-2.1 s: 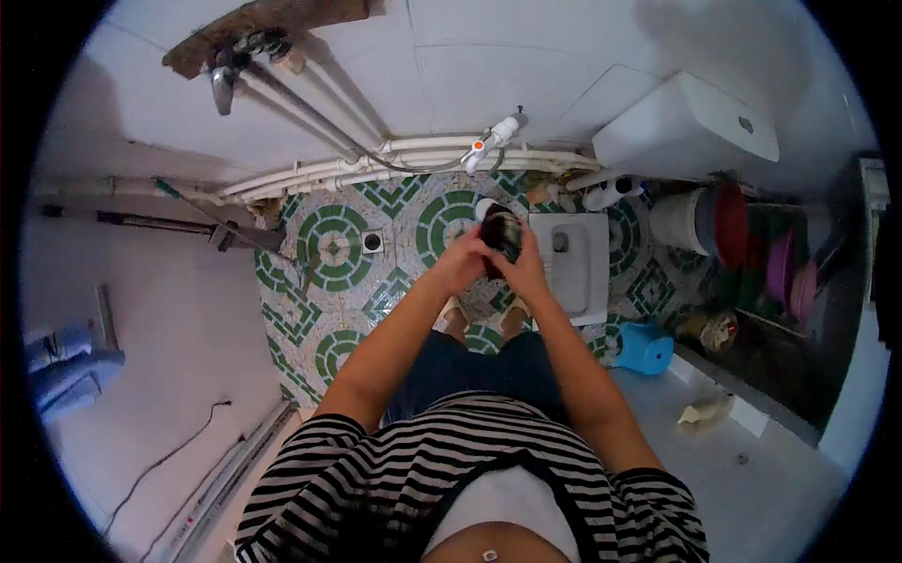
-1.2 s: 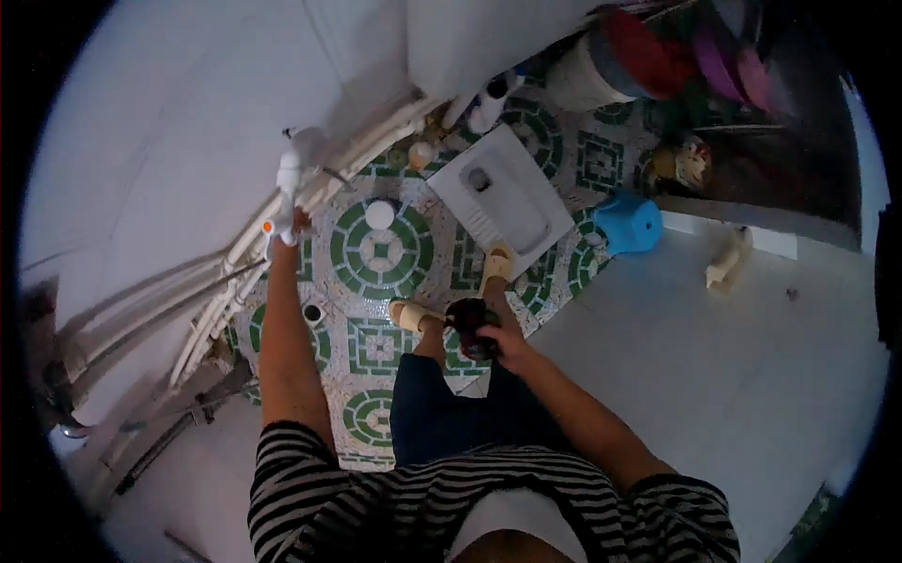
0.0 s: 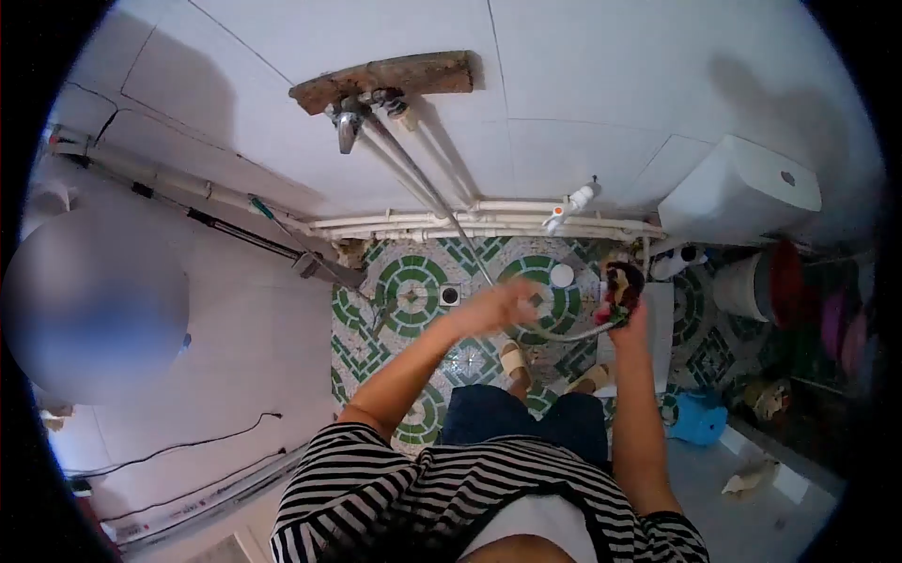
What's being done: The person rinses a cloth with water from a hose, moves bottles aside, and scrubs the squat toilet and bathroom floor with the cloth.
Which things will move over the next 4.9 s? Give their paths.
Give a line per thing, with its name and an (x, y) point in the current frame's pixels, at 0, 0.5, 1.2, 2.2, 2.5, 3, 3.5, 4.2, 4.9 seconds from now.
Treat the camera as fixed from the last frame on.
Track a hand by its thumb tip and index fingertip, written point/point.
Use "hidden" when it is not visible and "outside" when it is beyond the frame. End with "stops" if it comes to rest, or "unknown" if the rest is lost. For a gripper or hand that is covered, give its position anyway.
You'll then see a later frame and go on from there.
dark red patterned cloth: (620, 291) (641, 333) (643, 353) (702, 358) (670, 369) (691, 356) (714, 359) (724, 358) (740, 313)
flexible metal shower hose: (496, 290) (559, 280) (572, 313) (662, 308) (688, 305) (661, 313) (666, 317) (679, 324) (676, 323)
chrome faucet lever: (347, 132) (355, 125) (382, 125) (691, 202) hidden hidden hidden hidden hidden
left hand: (523, 310)/(532, 291) (370, 129)/(379, 139) (361, 122)/(378, 134) (717, 348)/(712, 344) (717, 340)/(710, 339) (693, 333)/(689, 332) stops
right hand: (635, 285)/(615, 278) (665, 326)/(647, 320) (668, 351)/(657, 352) (698, 354)/(706, 347) (669, 380)/(675, 375) (690, 364)/(699, 361) (709, 357)/(716, 358) (723, 352)/(726, 352) (741, 315)/(744, 313)

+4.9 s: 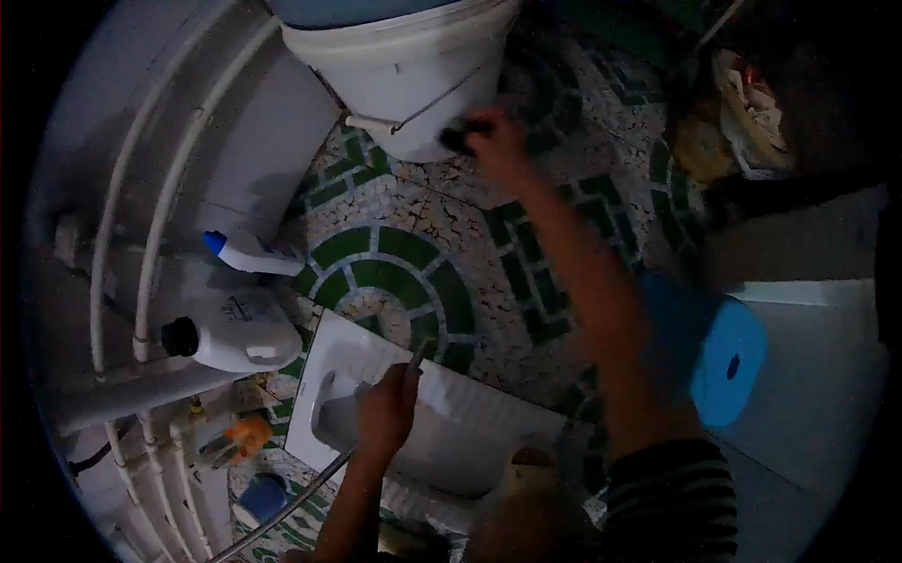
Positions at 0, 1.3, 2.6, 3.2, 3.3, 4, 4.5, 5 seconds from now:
dark red patterned cloth: (462, 137) (391, 317) (446, 372) (681, 416) (678, 406) (686, 316) (579, 337) (580, 303)
flexible metal shower hose: (289, 510) (273, 511) (302, 536) (318, 528) (317, 528) (341, 526) (332, 525) (439, 376)
blue plastic stool: (708, 352) (708, 352) (708, 352) (691, 346) (686, 331) (555, 147) stops
left hand: (415, 377)/(412, 375) (363, 381)/(376, 382) (411, 411)/(418, 410) (419, 410)/(430, 415) (420, 410)/(431, 414) (446, 418)/(451, 423) (443, 413)/(444, 414) (433, 390)/(436, 399)
right hand: (469, 135)/(472, 119) (399, 337)/(383, 331) (450, 388)/(440, 381) (683, 414)/(693, 398) (676, 399)/(689, 380) (689, 316)/(698, 309) (576, 362)/(571, 345) (587, 316)/(591, 292)

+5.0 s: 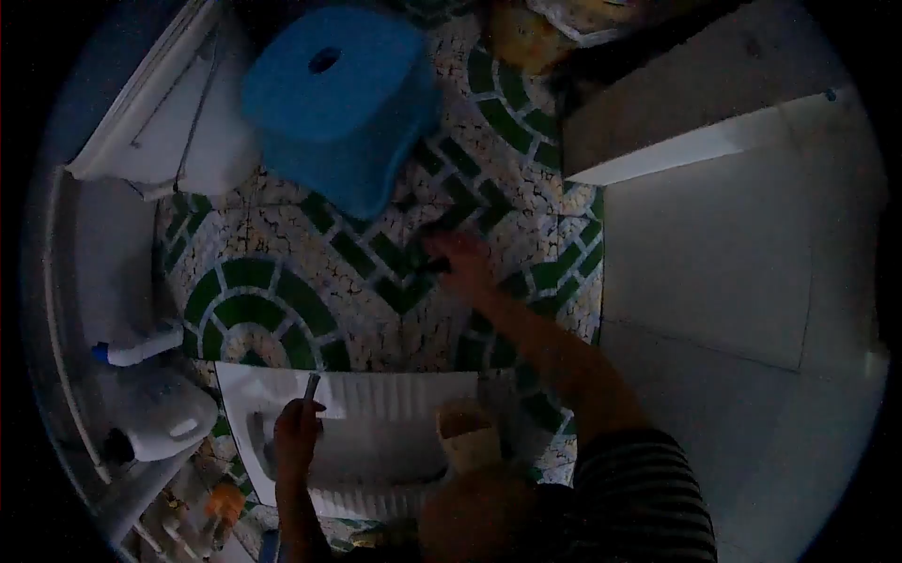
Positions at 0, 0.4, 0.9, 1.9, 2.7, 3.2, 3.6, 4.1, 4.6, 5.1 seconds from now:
dark red patterned cloth: (435, 252) (544, 101) (493, 155) (493, 155) (493, 155) (493, 155) (493, 155) (493, 155) (536, 96) (438, 295)
flexible metal shower hose: (310, 388) (297, 383) (285, 380) (294, 388) stops
left hand: (308, 405)/(319, 411) (299, 401)/(306, 406) (285, 394)/(291, 397) (295, 398)/(302, 406) stops
right hand: (441, 264)/(432, 238) (539, 106)/(544, 90) (553, 74)/(561, 67) (555, 70)/(562, 67) (560, 74)/(565, 74) (549, 74)/(554, 75) (521, 83)/(518, 80) (564, 25)/(566, 4) (521, 106)/(518, 90) (463, 245)/(450, 230)

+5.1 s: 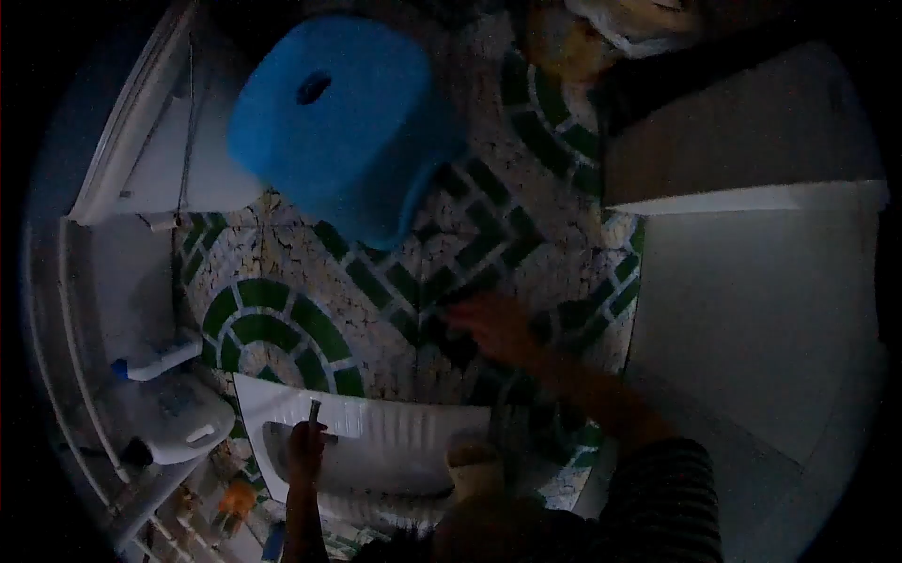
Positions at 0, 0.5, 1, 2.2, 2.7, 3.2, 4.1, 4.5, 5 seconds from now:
dark red patterned cloth: (454, 335) (555, 157) (558, 210) (383, 354) (338, 350) (396, 481) (399, 398) (392, 397) (311, 444)
flexible metal shower hose: (313, 412) (317, 421) (312, 416) outside outside outside outside outside outside
left hand: (311, 426)/(319, 428) (314, 435)/(326, 439) (316, 433)/(319, 433) (299, 490)/(304, 488) (292, 514)/(298, 510) (329, 537)/(329, 529) (334, 541)/(335, 534) (350, 530)/(355, 524) (312, 548)/(323, 543)
right hand: (483, 285)/(469, 269) (548, 145)/(557, 130) (571, 205)/(565, 191) (389, 376)/(370, 362) (337, 367)/(318, 356) (394, 495)/(384, 478) (410, 421)/(397, 406) (395, 406)/(390, 388) (325, 453)/(302, 448)

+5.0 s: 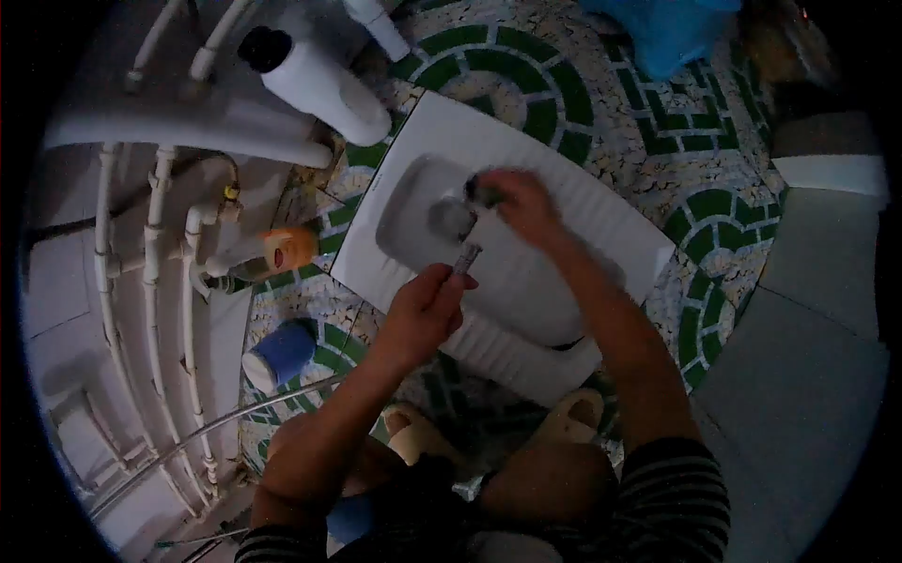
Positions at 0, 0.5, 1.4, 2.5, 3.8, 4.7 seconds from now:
dark red patterned cloth: (483, 191) (460, 150) (534, 236) (612, 219) (541, 296) (548, 306)
flexible metal shower hose: (254, 407) (225, 413) (249, 421) (289, 475) (277, 467) (246, 482)
left hand: (462, 274)/(472, 284) (392, 281)/(414, 294) (465, 298)/(478, 310) (538, 323)/(540, 327) (534, 345)/(528, 352) (501, 300)/(512, 304)
right hand: (504, 203)/(487, 177) (473, 157)/(457, 135) (545, 249)/(537, 230) (627, 227)/(625, 206) (551, 273)/(535, 277) (547, 280)/(535, 277)

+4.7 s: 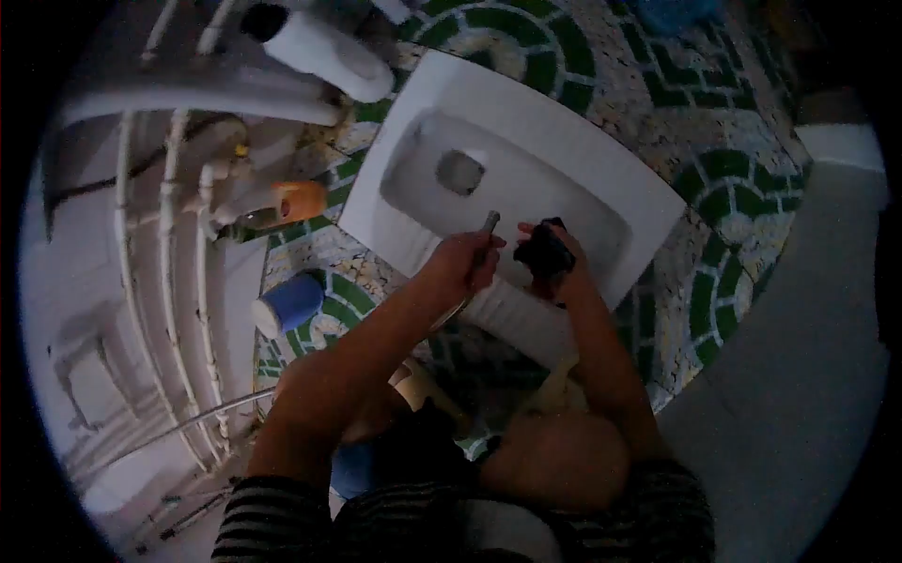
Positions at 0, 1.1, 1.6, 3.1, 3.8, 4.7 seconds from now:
dark red patterned cloth: (544, 255) (411, 271) hidden (526, 282) (551, 239) (527, 226)
flexible metal shower hose: (225, 407) (219, 382) (207, 394) (216, 409) (218, 423) (227, 391)
right hand: (542, 227)/(532, 226) (268, 227)/(278, 232) (286, 195)/(294, 207) (525, 251)/(515, 264) (555, 213)/(555, 216) (541, 219)/(535, 205)

